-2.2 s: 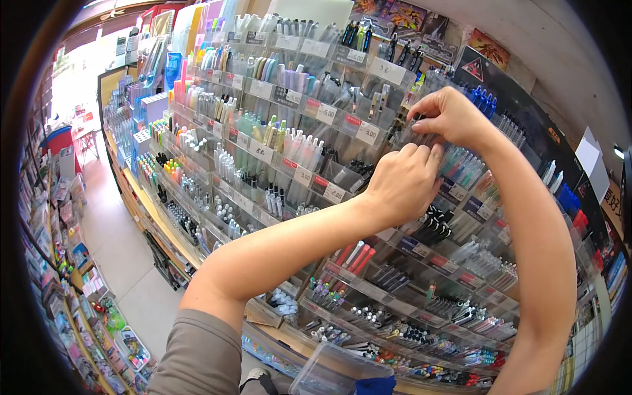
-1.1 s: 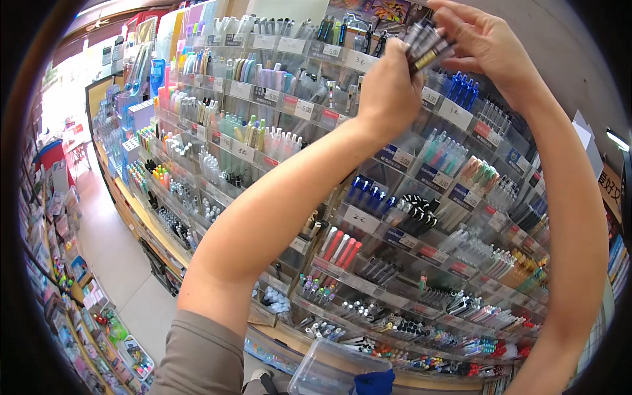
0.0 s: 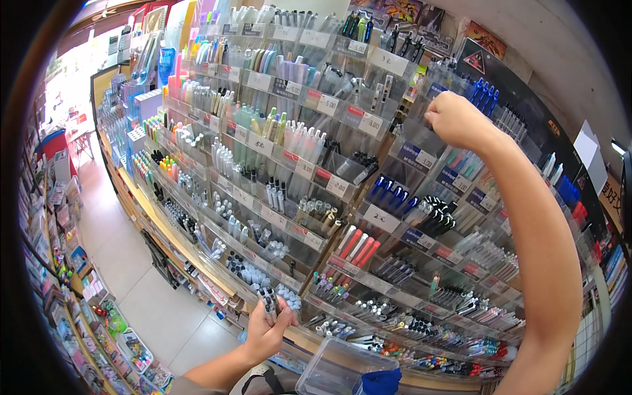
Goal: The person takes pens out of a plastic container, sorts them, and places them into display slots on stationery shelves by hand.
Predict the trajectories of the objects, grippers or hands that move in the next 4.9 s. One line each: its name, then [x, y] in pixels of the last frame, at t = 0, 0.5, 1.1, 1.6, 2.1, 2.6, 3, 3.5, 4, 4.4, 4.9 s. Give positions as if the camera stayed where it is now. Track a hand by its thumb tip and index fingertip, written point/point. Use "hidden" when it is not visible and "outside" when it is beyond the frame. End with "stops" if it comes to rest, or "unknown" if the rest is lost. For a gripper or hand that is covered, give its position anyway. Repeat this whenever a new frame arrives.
bunch of black gel pens: [270, 306] [273, 316] [292, 314] [350, 364] [344, 362] [344, 364] [351, 362] [342, 360] [348, 360] [346, 359] [340, 357]
single black gel pen: hidden [393, 129] [464, 130] [365, 369] [355, 358] hidden hidden hidden hidden hidden hidden
blue cloth: [381, 381] [381, 381] [381, 381] [381, 381] [381, 381] [388, 383] [506, 311] [426, 199] [397, 219] [406, 219] [411, 210]
left hand: [289, 311]/[286, 308] [291, 320]/[287, 317] [312, 323]/[310, 325] [361, 367]/[362, 373] [358, 374]/[351, 374] [356, 376]/[350, 376] [360, 375]/[354, 376] [356, 371]/[349, 373] [361, 372]/[351, 377] [359, 370]/[351, 374] [354, 364]/[350, 364]
right hand: [427, 115]/[434, 123] [398, 124]/[402, 121] [500, 100]/[495, 104] [370, 353]/[372, 349] [411, 378]/[410, 377] [414, 375]/[410, 373] [533, 290]/[533, 283] [464, 103]/[460, 97] [416, 144]/[422, 133] [431, 146]/[427, 134] [426, 114]/[425, 105]

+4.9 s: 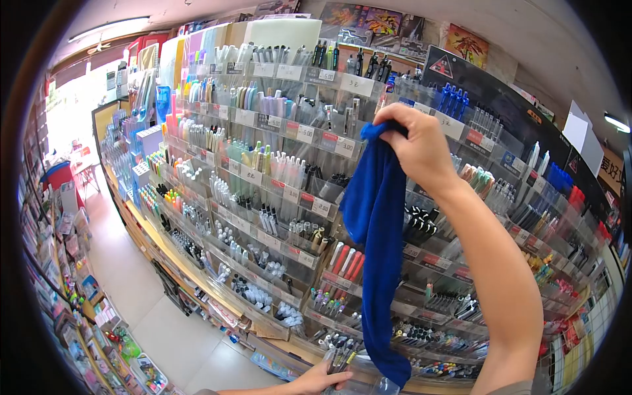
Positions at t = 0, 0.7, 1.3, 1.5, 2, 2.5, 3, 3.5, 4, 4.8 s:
bunch of black gel pens: [339, 365] [353, 374] [339, 360] [338, 359] [338, 353] [341, 358] [354, 376] [353, 375] [357, 373] [326, 339]
blue cloth: [378, 222] [376, 368] [383, 370] [388, 378] [374, 383] [381, 379] [382, 376] [392, 376] [394, 378] [389, 385]
left hand: [353, 372]/[349, 372] [362, 390]/[365, 373] [358, 371]/[352, 369] [359, 368]/[352, 368] [356, 361]/[356, 358] [359, 366]/[356, 362] [365, 387]/[358, 382] [369, 388]/[362, 384] [369, 382]/[364, 377] [346, 345]/[348, 343]
right hand: [385, 131]/[383, 123] [394, 353]/[392, 350] [388, 383]/[390, 376] [407, 377]/[401, 374] [374, 379]/[355, 376] [389, 367]/[368, 370] [385, 359]/[381, 361] [410, 353]/[398, 357] [376, 364]/[373, 362] [353, 392]/[348, 391]

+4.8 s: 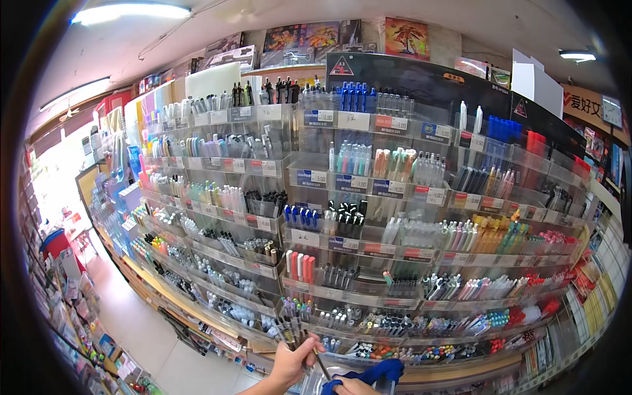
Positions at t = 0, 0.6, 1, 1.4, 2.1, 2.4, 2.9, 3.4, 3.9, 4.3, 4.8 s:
bunch of black gel pens: [294, 338] [336, 371] [340, 372] [337, 370] [332, 367] [333, 362] [322, 355] [308, 344] [292, 334] [311, 347] [342, 377]
blue cloth: [369, 376] [365, 368] [364, 364] [360, 368] [361, 368] [360, 370] [356, 382] [354, 380] [350, 379] [352, 372] [360, 366]
left hand: [313, 342]/[317, 340] [345, 379]/[345, 366] [353, 378]/[352, 373] [350, 374]/[347, 382] [345, 371]/[342, 368] [346, 367]/[345, 374] [340, 361]/[342, 359] [326, 347]/[330, 347] [308, 334]/[312, 336] [325, 349]/[330, 349] [356, 383]/[357, 385]
right hand: [335, 387]/[332, 387] [353, 363]/[350, 350] [375, 351]/[367, 343] [369, 349]/[364, 347] [370, 349]/[363, 348] [362, 354]/[355, 356] [352, 365]/[347, 362] [345, 377]/[346, 376] [348, 367]/[343, 366] [367, 345]/[361, 347] [351, 359]/[351, 353]

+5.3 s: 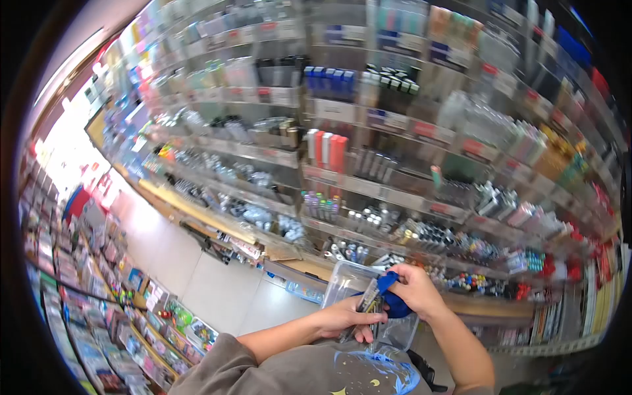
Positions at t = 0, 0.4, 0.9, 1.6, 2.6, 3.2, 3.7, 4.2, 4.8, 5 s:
bunch of black gel pens: [364, 306] [361, 298] [348, 302] [349, 315] [350, 291] [355, 294] [363, 290] [357, 288] [348, 274] [336, 261]
blue cloth: [393, 298] [395, 303] [387, 283] [377, 284] [372, 311] [380, 316] [382, 317] [386, 312] [383, 311] [381, 309]
left hand: [379, 316]/[384, 311] [372, 312]/[374, 316] [370, 316]/[366, 312] [371, 316]/[375, 324] [366, 302]/[367, 295] [366, 308]/[367, 310] [377, 297]/[376, 295] [376, 295]/[375, 292] [366, 278]/[365, 279] [355, 265]/[357, 266]
right hand: [383, 283]/[384, 281] [396, 282]/[393, 277] [407, 269]/[403, 260] [388, 283]/[378, 275] [385, 290]/[382, 299] [369, 306]/[367, 317] [383, 295]/[377, 301] [379, 290]/[372, 300] [376, 301]/[368, 307] [374, 308]/[371, 314]

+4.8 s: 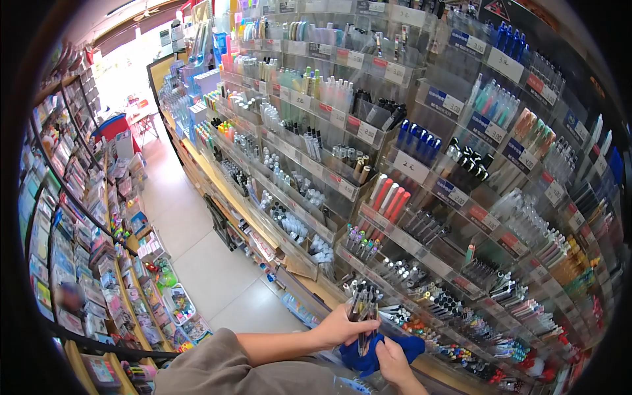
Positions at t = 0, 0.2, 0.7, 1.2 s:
bunch of black gel pens: [363, 312] [358, 297] [366, 313] [374, 336]
blue cloth: [377, 354] [376, 351] [385, 351] [396, 343]
left hand: [378, 321]/[376, 321] [373, 306]/[374, 308] [377, 324]/[379, 323] [379, 357]/[378, 349]
right hand: [375, 343]/[365, 346] [371, 348]/[365, 352] [403, 335]/[397, 337] [404, 324]/[401, 326]

